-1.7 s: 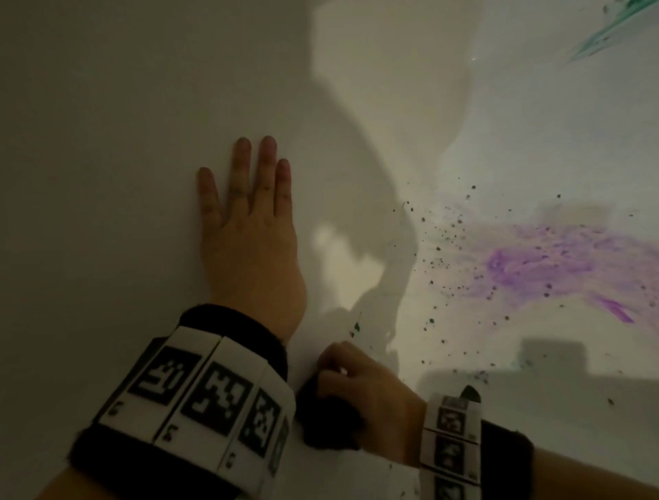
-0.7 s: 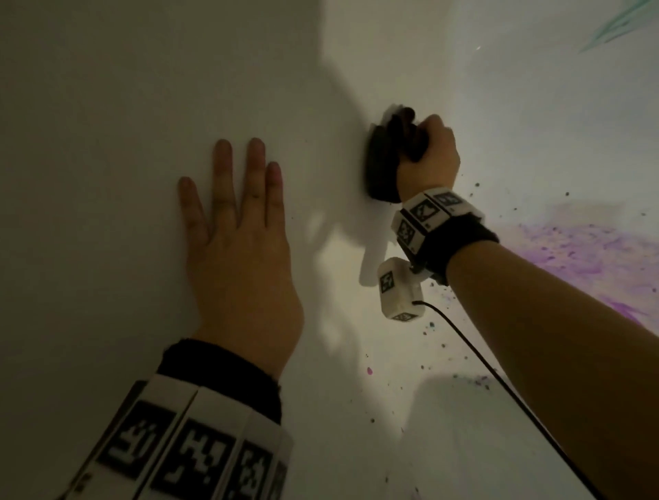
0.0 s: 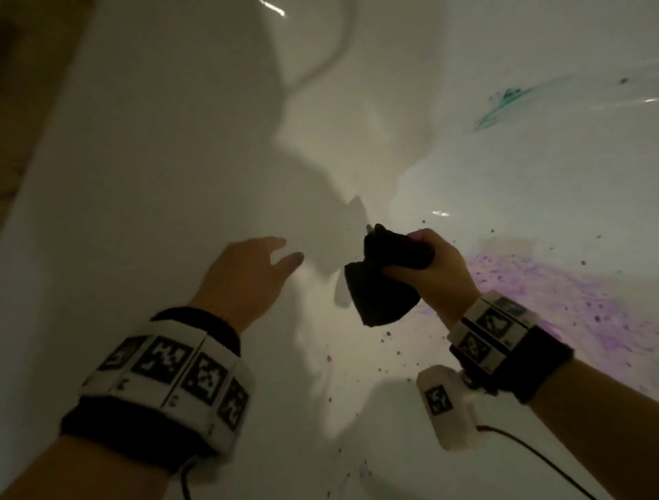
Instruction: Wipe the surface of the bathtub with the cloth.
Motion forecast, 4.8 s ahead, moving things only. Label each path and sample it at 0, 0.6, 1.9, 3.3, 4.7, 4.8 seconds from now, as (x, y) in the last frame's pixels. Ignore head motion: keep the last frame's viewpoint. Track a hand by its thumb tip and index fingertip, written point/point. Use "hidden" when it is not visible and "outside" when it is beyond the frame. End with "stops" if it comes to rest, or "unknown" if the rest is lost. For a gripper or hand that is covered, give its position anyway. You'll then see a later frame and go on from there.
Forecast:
dark cleaning cloth: (384, 275) (456, 408) outside outside outside outside
left hand: (302, 254)/(283, 236) (404, 396)/(369, 358) (447, 1)/outside (406, 14)/outside stops
right hand: (382, 266)/(396, 248) (553, 401)/(528, 350) outside (462, 11)/outside outside outside

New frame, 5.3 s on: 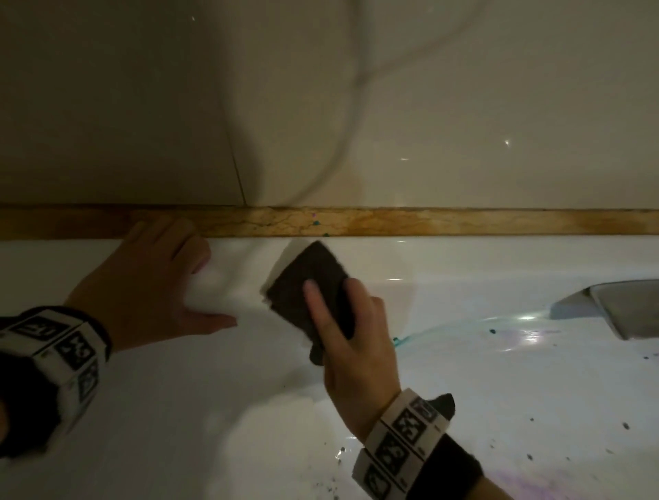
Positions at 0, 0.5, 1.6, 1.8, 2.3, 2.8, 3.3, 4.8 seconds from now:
dark cleaning cloth: (310, 297) (287, 329) (535, 336) (532, 335) (423, 351) (356, 397) (266, 375) outside
left hand: (232, 323)/(191, 271) (228, 328)/(192, 274) (206, 351)/(189, 299) (155, 467)/(180, 361) (183, 436)/(176, 373) (168, 470)/(177, 364) (168, 456)/(181, 360) (170, 436)/(185, 359)
right hand: (322, 321)/(306, 273) (292, 341)/(274, 316) (524, 355)/(535, 335) (526, 354)/(542, 331) (420, 364)/(435, 327) (367, 398)/(362, 357) (264, 389)/(279, 337) outside

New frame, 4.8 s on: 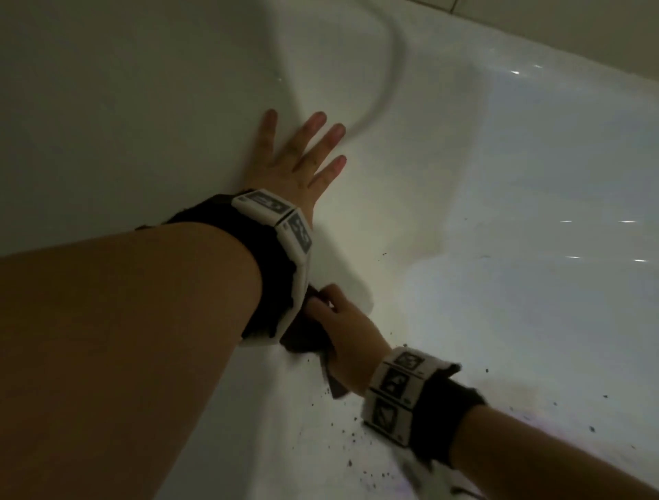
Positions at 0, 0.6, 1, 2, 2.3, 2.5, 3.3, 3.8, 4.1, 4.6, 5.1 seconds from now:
dark cleaning cloth: (308, 332) (333, 333) (520, 220) (246, 387) outside outside (235, 462) (272, 256) (321, 299) (426, 262) (369, 272)
left hand: (302, 223)/(343, 150) (304, 227)/(342, 150) (304, 222)/(343, 150) (306, 244)/(338, 172) (168, 377)/(210, 275) outside/(160, 317) (110, 451)/(169, 304) (222, 329)/(242, 213) (221, 329)/(260, 222) (227, 328)/(264, 225) (231, 325)/(269, 226)
right hand: (313, 335)/(297, 300) (332, 337)/(323, 315) (507, 235)/(542, 204) (251, 440)/(238, 364) outside/(225, 426) outside/(148, 438) outside/(254, 394) (277, 276)/(290, 214) (317, 312)/(336, 265) (422, 274)/(445, 244) (369, 292)/(376, 253)

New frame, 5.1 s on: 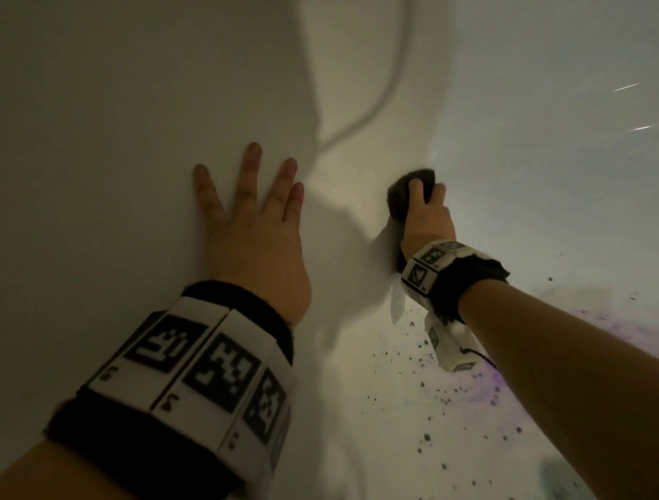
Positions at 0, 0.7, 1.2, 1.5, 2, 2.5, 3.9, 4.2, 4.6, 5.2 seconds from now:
dark cleaning cloth: (407, 204) (328, 352) (413, 351) outside (410, 397) outside (465, 449) outside hidden hidden
left hand: (285, 278)/(296, 175) (286, 287)/(296, 178) (281, 310)/(296, 186) (273, 427)/(299, 304) (269, 413)/(305, 307) (270, 413)/(307, 306) (281, 428)/(302, 331) outside unknown
right hand: (410, 224)/(410, 183) (329, 370)/(315, 308) (416, 359)/(420, 316) outside/(289, 462) (382, 386)/(411, 360) outside/(306, 472) (476, 461)/(448, 384) outside unknown

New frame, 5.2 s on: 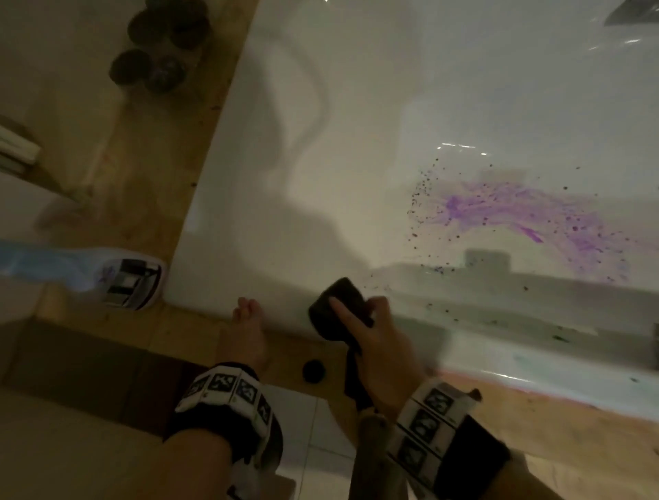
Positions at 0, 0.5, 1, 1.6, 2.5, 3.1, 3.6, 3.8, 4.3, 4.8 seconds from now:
dark cleaning cloth: (344, 324) (336, 286) (322, 301) (360, 315) (389, 334) (367, 308) (420, 324) (429, 330) (434, 331) (465, 345)
left hand: (247, 338)/(249, 294) (248, 337)/(251, 295) (251, 338)/(251, 293) (310, 313)/(310, 323) (370, 323)/(388, 297) (381, 312)/(375, 298) (445, 334)/(443, 305) (457, 344)/(444, 323) (441, 355)/(454, 323) (475, 371)/(477, 337)
right hand: (347, 349)/(330, 292) (344, 303)/(338, 258) (336, 332)/(315, 277) (367, 346)/(356, 289) (490, 368)/(482, 321) (492, 369)/(481, 322) (534, 365)/(533, 330) (536, 361)/(535, 329) (538, 356)/(540, 332) (539, 353)/(538, 333)

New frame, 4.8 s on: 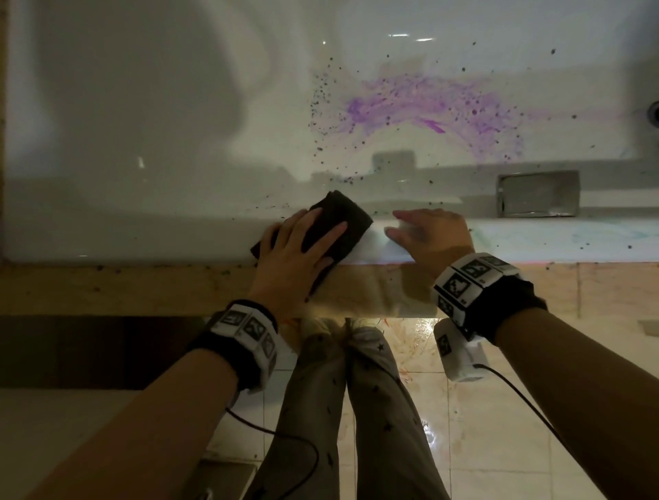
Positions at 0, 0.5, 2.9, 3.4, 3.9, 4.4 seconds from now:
dark cleaning cloth: (319, 233) (255, 205) (108, 227) (299, 233) (442, 259) (438, 248)
left hand: (329, 254)/(334, 223) (242, 191)/(237, 182) (151, 247)/(123, 233) (331, 254)/(307, 217) (439, 294)/(472, 260) (415, 288)/(476, 252)
right hand: (388, 225)/(395, 209) (388, 223)/(395, 213) (476, 225)/(462, 211) (471, 207)/(456, 201) (595, 235)/(582, 217) (609, 236)/(586, 216)

